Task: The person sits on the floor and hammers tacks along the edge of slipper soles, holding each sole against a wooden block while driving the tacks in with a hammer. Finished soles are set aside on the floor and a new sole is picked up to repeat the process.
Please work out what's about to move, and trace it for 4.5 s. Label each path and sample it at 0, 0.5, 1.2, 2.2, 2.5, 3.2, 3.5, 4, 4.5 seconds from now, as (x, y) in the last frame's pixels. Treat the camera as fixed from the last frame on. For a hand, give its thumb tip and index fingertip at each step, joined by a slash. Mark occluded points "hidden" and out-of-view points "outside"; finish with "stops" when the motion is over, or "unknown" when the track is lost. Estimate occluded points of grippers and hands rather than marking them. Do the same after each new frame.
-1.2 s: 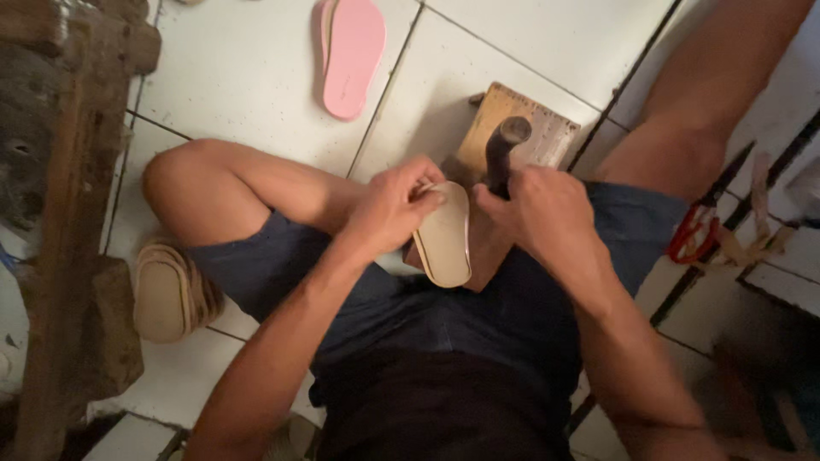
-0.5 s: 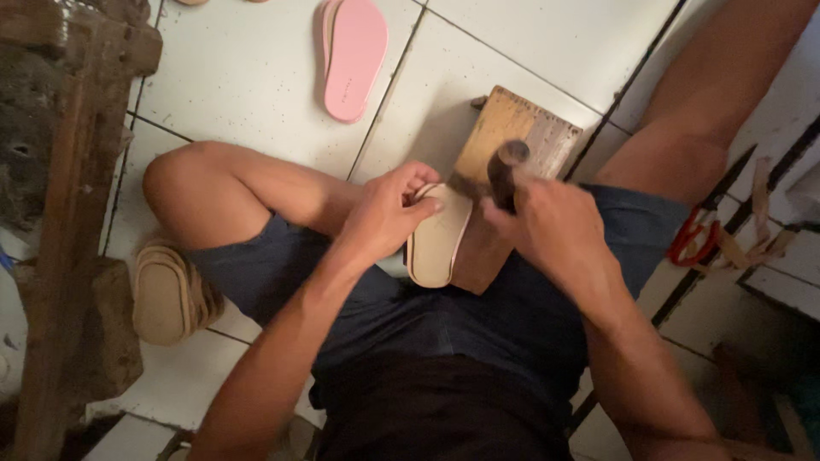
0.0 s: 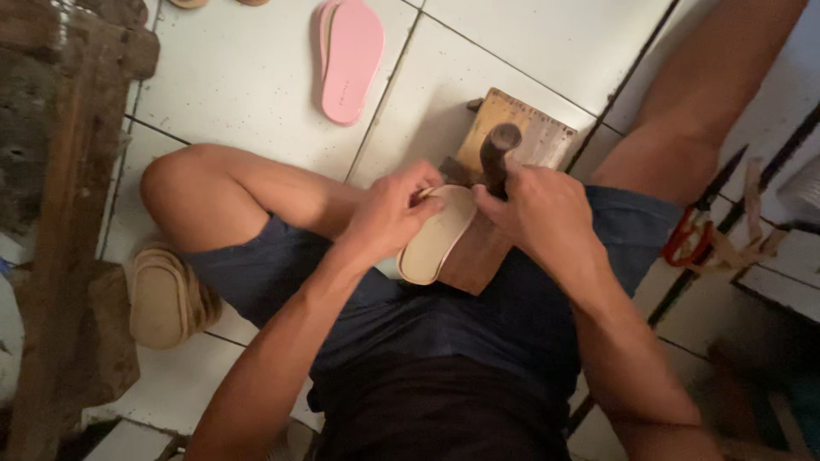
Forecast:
beige slipper sole: (436, 236) (430, 232) (435, 225) (439, 220) (446, 218) (455, 214) (456, 214) (461, 221) (468, 227)
dark metal hammer: (496, 159) (486, 168) (494, 167) (478, 169) (488, 173) (485, 205) (482, 191) (492, 191) (498, 173)
right hand: (478, 195)/(509, 192) (472, 196)/(498, 195) (480, 196)/(507, 189) (468, 196)/(496, 190) (479, 196)/(508, 193) (471, 215)/(496, 206) (471, 204)/(497, 200) (474, 211)/(501, 211) (478, 204)/(507, 204)

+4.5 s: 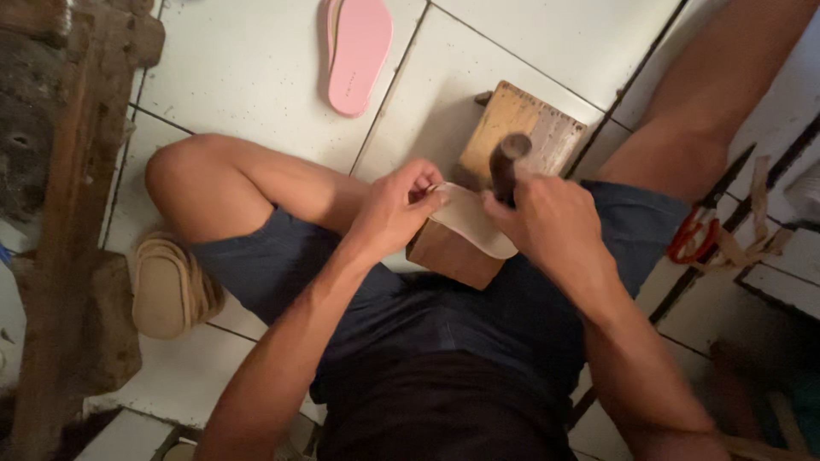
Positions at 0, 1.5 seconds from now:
beige slipper sole: (473, 222) (437, 233)

